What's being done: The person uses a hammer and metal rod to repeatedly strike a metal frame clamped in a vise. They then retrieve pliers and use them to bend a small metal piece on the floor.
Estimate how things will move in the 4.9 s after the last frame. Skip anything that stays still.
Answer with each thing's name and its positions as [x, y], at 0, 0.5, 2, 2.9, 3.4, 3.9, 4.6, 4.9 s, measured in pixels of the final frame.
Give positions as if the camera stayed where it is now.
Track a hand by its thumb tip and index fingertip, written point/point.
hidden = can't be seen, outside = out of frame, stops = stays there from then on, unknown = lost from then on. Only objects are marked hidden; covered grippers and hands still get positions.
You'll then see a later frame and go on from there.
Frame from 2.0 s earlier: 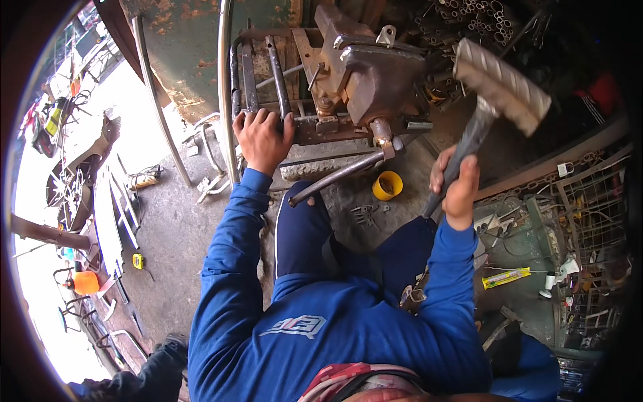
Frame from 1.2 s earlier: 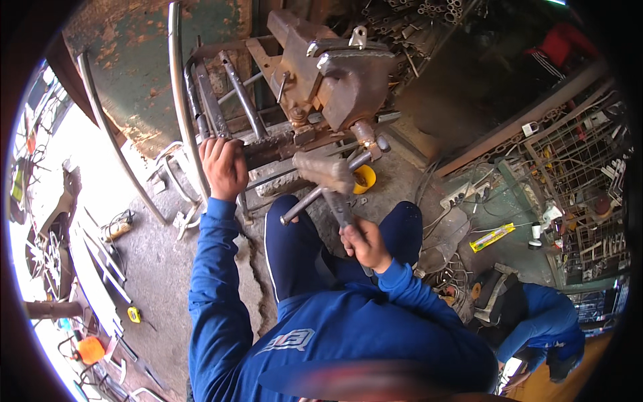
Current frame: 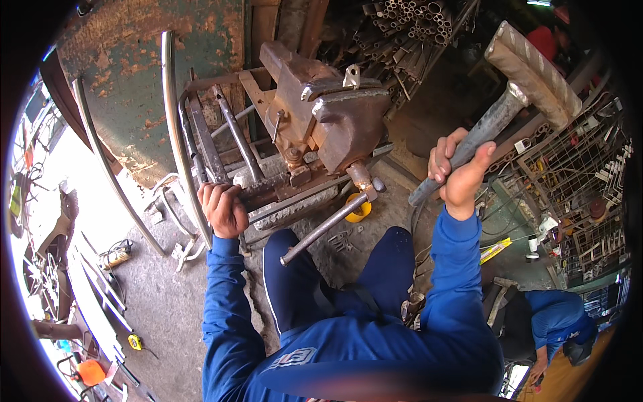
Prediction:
steel hammer with ribbed head: [494, 119] [464, 155] [361, 223] [363, 250] [362, 252] [400, 239] [426, 239] [430, 241]
small metal tab with hole and stem: [353, 76] [353, 76] [353, 76] [333, 66] [401, 12] [497, 143] hidden hidden
left hand: [237, 199]/[238, 188] [235, 197]/[236, 185] [211, 180]/[218, 169] [329, 51]/[314, 57] outside/[363, 5] [462, 122]/[452, 126] [370, 267]/[366, 264] [355, 293]/[346, 291]
right hand: [485, 140]/[440, 152] [455, 193]/[418, 199] [358, 248]/[365, 251] [355, 249]/[357, 254] [354, 253]/[357, 258] [403, 229]/[401, 230] [429, 233]/[425, 235] [436, 234]/[427, 235]

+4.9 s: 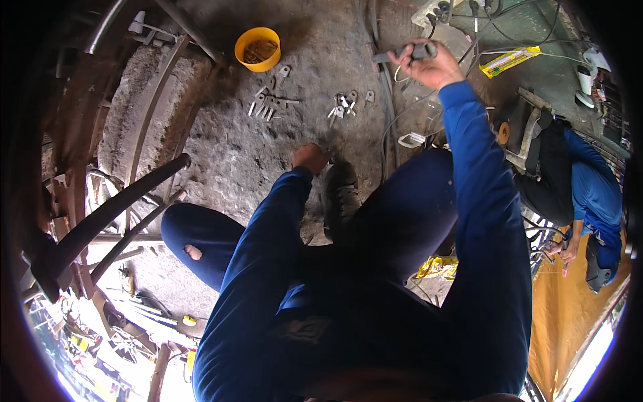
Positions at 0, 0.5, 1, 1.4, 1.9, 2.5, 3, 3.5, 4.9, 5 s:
steel hammer with ribbed head: [407, 53] [381, 64] [338, 97] hidden hidden hidden hidden hidden [289, 159] [289, 159]
steel vise handle bar: [116, 209] [116, 209] [116, 209] [116, 209] [116, 209] [116, 209] [116, 209] [116, 209] [98, 164] [90, 170]
small metal tab with hole and stem: hidden [303, 146] [280, 149] [78, 340] hidden hidden hidden hidden hidden hidden
left hand: [328, 154]/[317, 153] [311, 153]/[301, 152] [283, 163]/[276, 142] [81, 347]/[68, 339] unknown
right hand: [413, 40]/[399, 43] [375, 56]/[371, 59] [303, 131]/[323, 104] [129, 38]/[139, 3] unknown

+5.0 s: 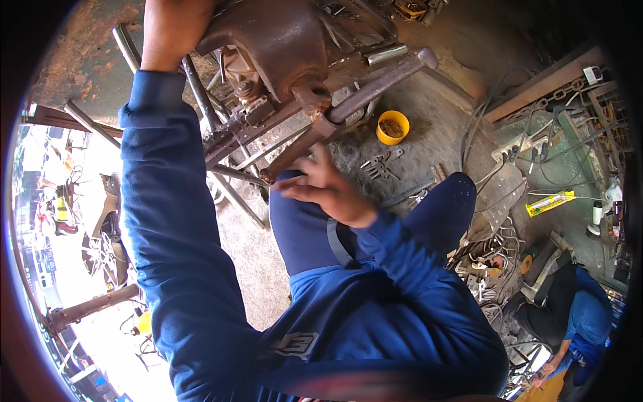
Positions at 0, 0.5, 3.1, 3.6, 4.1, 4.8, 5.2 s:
steel hammer with ribbed head: [414, 190] [414, 190] hidden [451, 115] [476, 118] [456, 74] [434, 22]
steel vise handle bar: [344, 113] [341, 111] [387, 94] [387, 94] [382, 93] [292, 148] [298, 140]
left hand: outside outside outside outside [319, 119]/[308, 113] [237, 200]/[245, 202] [250, 186]/[259, 188]
right hand: [297, 189]/[300, 141] [380, 57]/[398, 55] unknown

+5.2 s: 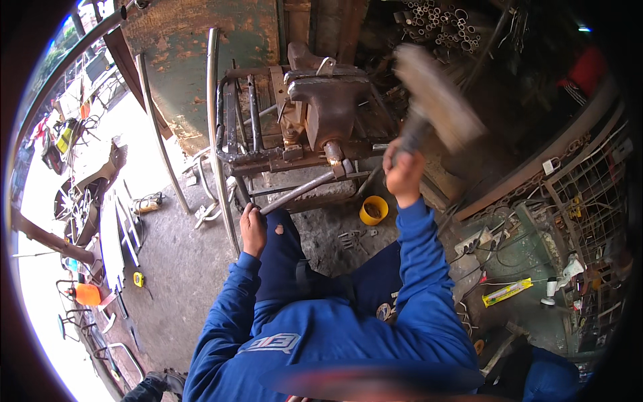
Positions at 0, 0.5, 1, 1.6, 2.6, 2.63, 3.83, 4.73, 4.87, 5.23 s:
steel hammer with ribbed head: [417, 126] [536, 206] [344, 115] [347, 100] [457, 112] [488, 140] [485, 96] [412, 82] [423, 75] [462, 57]
left hand: [254, 209]/[260, 213] [259, 203]/[263, 214] [257, 195]/[261, 205] [261, 199]/[266, 211] [265, 203]/[268, 212] [265, 203]/[268, 213] [265, 200]/[271, 213] [271, 201]/[277, 215] stops
right hand: [408, 154]/[392, 148] [491, 216]/[448, 177] [372, 149]/[389, 150] [366, 142]/[387, 148] [424, 156]/[398, 158] [447, 180]/[411, 162] [476, 143]/[428, 143] [416, 111]/[400, 139] [411, 112]/[393, 139] [451, 106]/[412, 125]

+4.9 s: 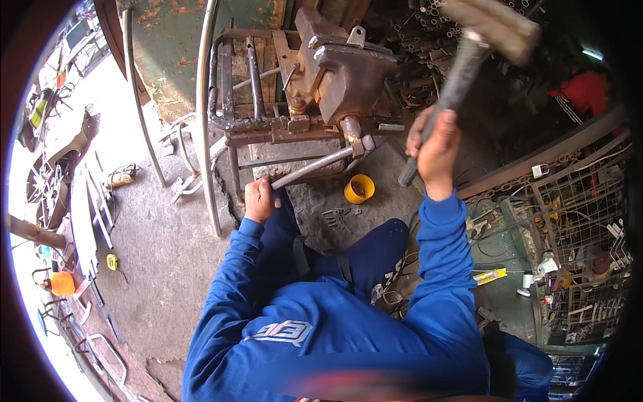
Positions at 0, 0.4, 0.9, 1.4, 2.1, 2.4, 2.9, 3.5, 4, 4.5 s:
steel hammer with ribbed head: [464, 72] [511, 71] [515, 90] [421, 69] [183, 153] [194, 269] [169, 279] [240, 220] [304, 200] [349, 228]
left hand: [265, 177]/[268, 191] [266, 178]/[269, 194] [266, 180]/[271, 197] [266, 181]/[269, 194] [252, 188]/[266, 196] [221, 217]/[236, 222] [195, 220]/[201, 227] [158, 158]/[160, 156] [212, 142]/[231, 140] [268, 65]/[265, 63]
right hand: [447, 105]/[419, 126] [492, 111]/[445, 118] [489, 113]/[445, 121] [432, 93]/[408, 125] [242, 230]/[258, 212] [258, 277]/[266, 245] [242, 292]/[248, 263] [277, 266]/[285, 258] [309, 233]/[318, 237] [336, 241]/[338, 248]

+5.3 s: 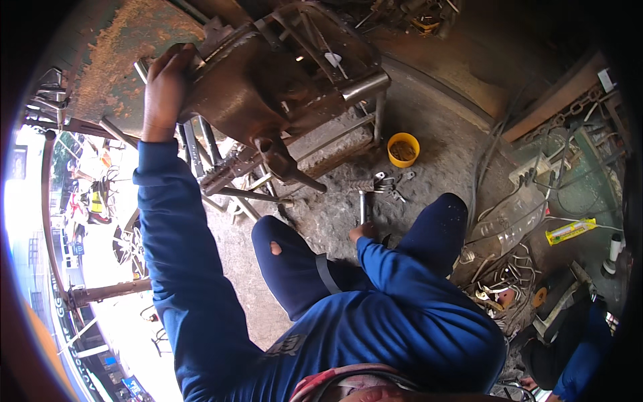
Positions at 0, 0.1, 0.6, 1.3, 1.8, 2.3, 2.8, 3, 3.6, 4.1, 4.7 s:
steel vise handle bar: [298, 176] [298, 176] [347, 130] [299, 177] stops
small metal tab with hole and stem: hidden hidden hidden hidden hidden hidden hidden hidden hidden [375, 214] [209, 32]
left hand: [185, 65]/[189, 47] [185, 60]/[191, 49] [202, 40]/[212, 47] [145, 36]/[134, 26] [366, 212]/[362, 202] [367, 254]/[371, 249] [357, 279]/[361, 275] [360, 275]/[365, 271] [380, 275]/[382, 269] [362, 233]/[361, 212] [193, 28]/[207, 29]
right hand: [350, 219]/[359, 218] [342, 204]/[348, 206] [422, 80]/[427, 83] [328, 114]/[342, 84] [429, 199]/[432, 200] [430, 248]/[435, 247] [399, 270]/[409, 268] [398, 267]/[405, 264] [404, 249]/[413, 247] [363, 228]/[378, 202] [241, 73]/[257, 54]

